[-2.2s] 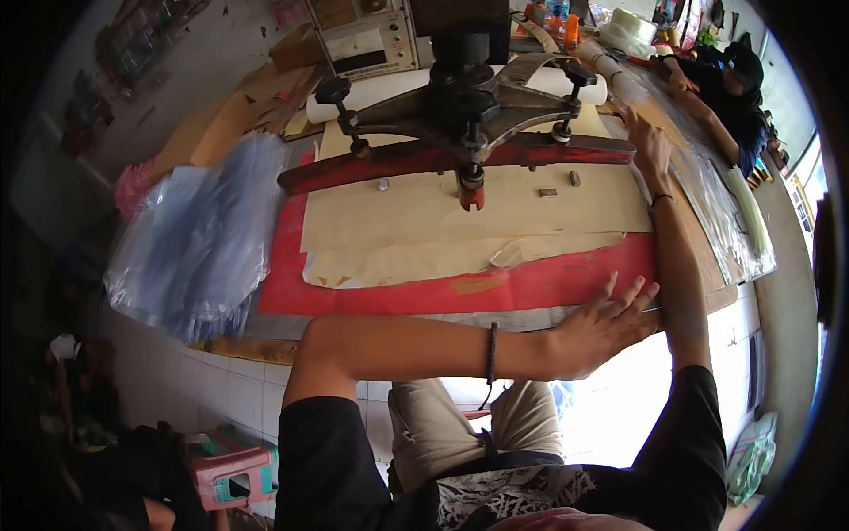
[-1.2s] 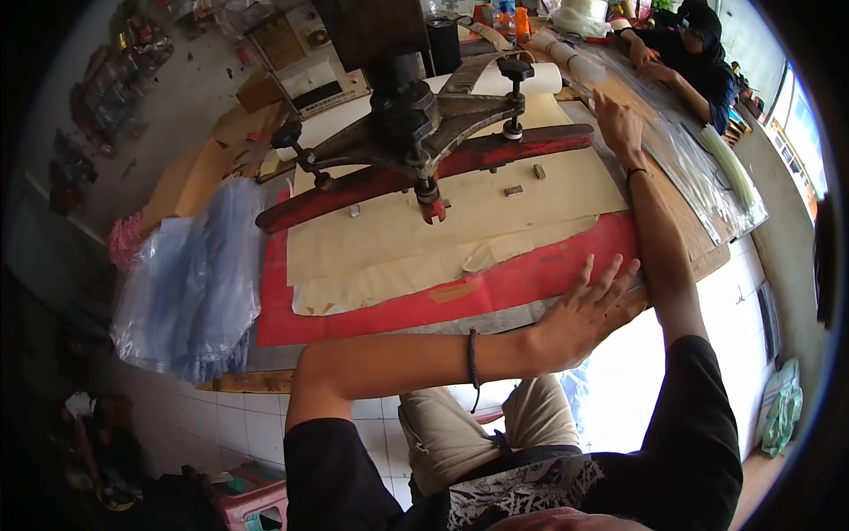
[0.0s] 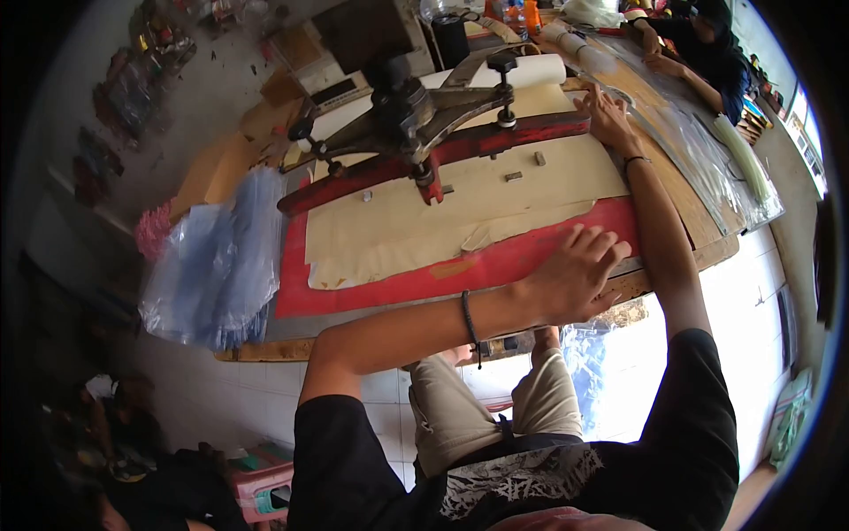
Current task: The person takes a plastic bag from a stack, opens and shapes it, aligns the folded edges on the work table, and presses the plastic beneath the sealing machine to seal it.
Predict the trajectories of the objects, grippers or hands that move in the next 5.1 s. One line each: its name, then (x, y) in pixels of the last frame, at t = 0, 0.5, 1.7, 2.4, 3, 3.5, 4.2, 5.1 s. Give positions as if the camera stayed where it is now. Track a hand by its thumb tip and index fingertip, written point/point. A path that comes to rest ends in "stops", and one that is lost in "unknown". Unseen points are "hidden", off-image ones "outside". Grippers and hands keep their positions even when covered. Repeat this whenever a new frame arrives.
clear plastic bag: hidden hidden (191, 284) (100, 257) (306, 350) (415, 314) (414, 323) (418, 360)
left hand: (612, 293)/(623, 245) (602, 302)/(606, 267) (225, 272)/(212, 264) (64, 369)/(60, 337) (141, 311)/(170, 289) (324, 241)/(343, 251) (303, 253)/(329, 274) (342, 317)/(338, 302)
right hand: (574, 105)/(581, 94) (574, 109)/(582, 91) (589, 101)/(582, 79) (585, 92)/(585, 82) (584, 108)/(586, 105) (586, 109)/(587, 107) (595, 116)/(601, 118) (354, 277)/(348, 241)

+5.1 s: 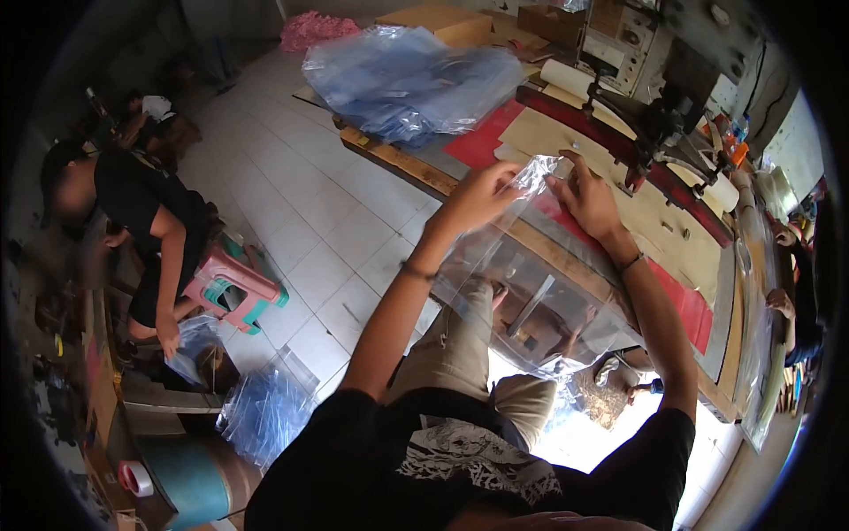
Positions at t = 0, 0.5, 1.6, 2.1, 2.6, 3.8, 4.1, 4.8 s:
clear plastic bag: (533, 272) (544, 276) (554, 275) (547, 275) (547, 273) (532, 276) (535, 271) (540, 274)
left hand: (524, 192)/(524, 181) (456, 245)/(458, 240) (474, 231)/(475, 242) (468, 230)/(470, 240) (465, 237)/(463, 247) (436, 278)/(440, 276) (487, 225)/(488, 213) (449, 273)/(454, 273)
right hand: (551, 178)/(561, 155) (559, 182)/(566, 165) (559, 188)/(564, 174) (556, 188)/(559, 173) (556, 190)/(560, 175) stops

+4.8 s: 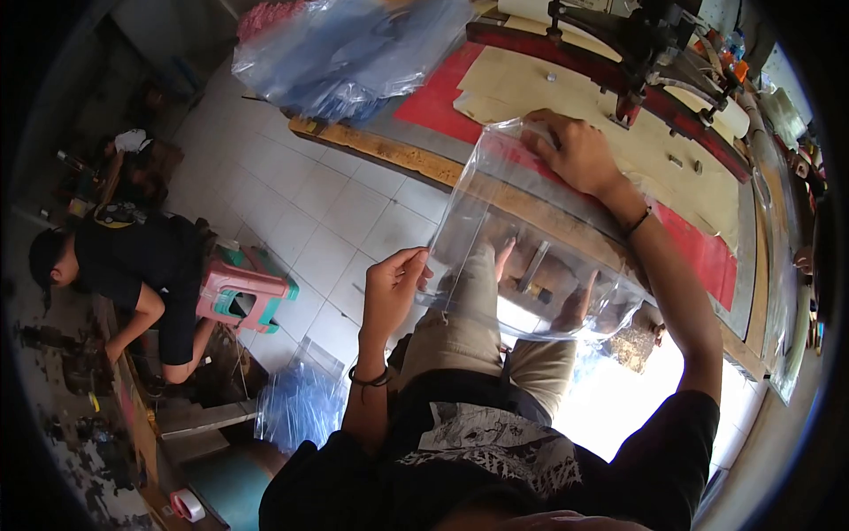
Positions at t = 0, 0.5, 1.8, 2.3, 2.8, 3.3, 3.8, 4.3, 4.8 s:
clear plastic bag: (528, 239) (531, 239) (431, 199) (451, 196) (451, 197) (453, 206) (465, 210) (410, 258) (358, 247)
left hand: (424, 255)/(431, 252) (427, 238)/(431, 235) (352, 256)/(368, 270) (373, 252)/(389, 257) (366, 256)/(358, 235) (371, 264)/(345, 228) (357, 281)/(360, 250) (283, 239)/(275, 230) (202, 237)/(222, 244)
right hand: (530, 138)/(534, 123) (532, 135)/(535, 120) (534, 159)/(530, 151) (534, 153)/(535, 157) (534, 139)/(536, 146) (532, 135)/(534, 146) (544, 129)/(531, 94) (520, 173)/(511, 164) (513, 197)/(503, 194)

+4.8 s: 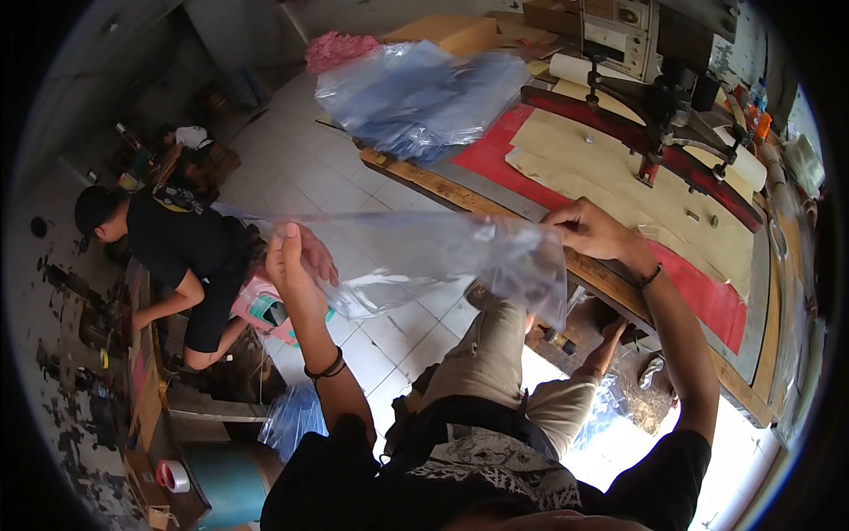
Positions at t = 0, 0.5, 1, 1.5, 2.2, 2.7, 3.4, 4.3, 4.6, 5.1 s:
clear plastic bag: (418, 259) (334, 295) (359, 280) (473, 281) (594, 309) (603, 293) (604, 304) (621, 300) (615, 299) (607, 300)
left hand: (290, 224)/(304, 235) (261, 266)/(267, 276) (237, 265)/(266, 269) (371, 223)/(399, 239) (543, 243)/(541, 246) (571, 189)/(566, 205) (568, 192)/(566, 205) (576, 215)/(574, 201) (568, 216)/(566, 211) (571, 214)/(570, 207)
right hand: (545, 236)/(538, 236) (545, 224)/(544, 230) (536, 267)/(535, 241) (579, 196)/(557, 211) (691, 289)/(694, 286) (701, 287)/(699, 293) (705, 287)/(703, 284) (697, 295)/(705, 281) (693, 292)/(701, 280) (690, 293)/(697, 293)

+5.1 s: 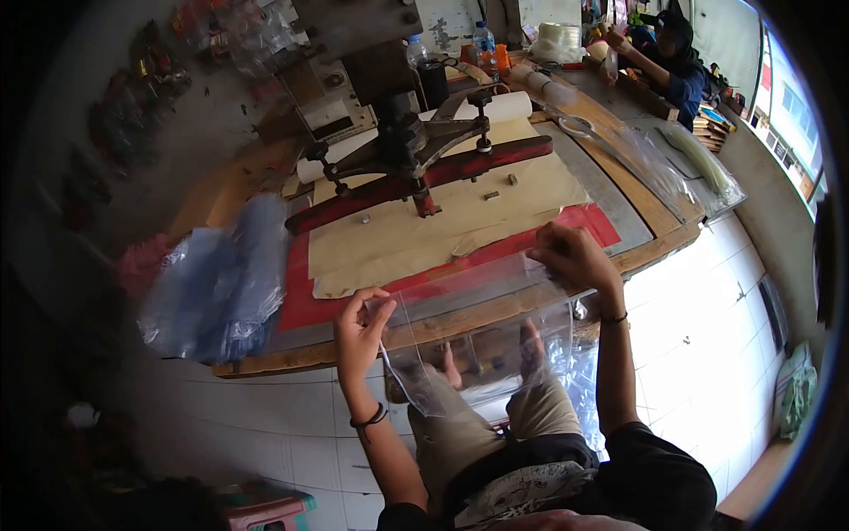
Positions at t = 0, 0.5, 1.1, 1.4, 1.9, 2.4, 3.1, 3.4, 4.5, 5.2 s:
clear plastic bag: (475, 332) (466, 331) (476, 331) (469, 332) (464, 331) (471, 331) (474, 332) (476, 331) (477, 314) (466, 332)
right hand: (535, 256)/(542, 249) (537, 272)/(535, 254) (539, 258)/(534, 248) (537, 260)/(537, 254) (534, 277)/(528, 254) (539, 267)/(528, 250) (541, 262)/(528, 248) (574, 271)/(563, 271) (565, 121)/(565, 108) (398, 310)/(375, 296)

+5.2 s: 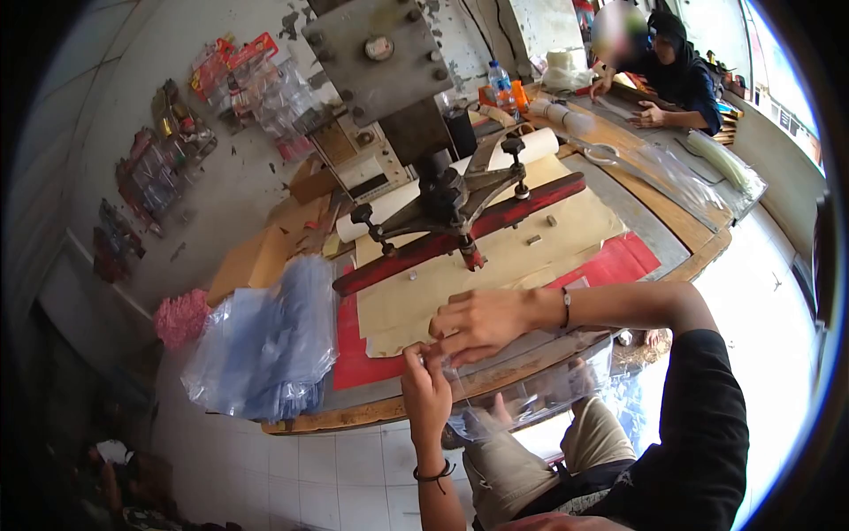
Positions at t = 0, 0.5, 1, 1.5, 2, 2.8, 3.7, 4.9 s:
clear plastic bag: (524, 378) (538, 378) (546, 369) (533, 356) (520, 347) (534, 348) (508, 346) (527, 363)
left hand: (434, 354)/(427, 350) (457, 341)/(442, 347) (482, 334)/(468, 340) (469, 355)/(467, 357) (456, 331)/(453, 335) (450, 351)/(459, 350) (431, 334)/(440, 329) (435, 316)/(433, 311)
right hand: (457, 365)/(434, 353) (474, 352)/(464, 333) (496, 340)/(500, 323) (496, 340)/(505, 327) (511, 327)/(521, 306) (503, 312)/(511, 305) (538, 285)/(529, 280) (532, 271)/(530, 266)

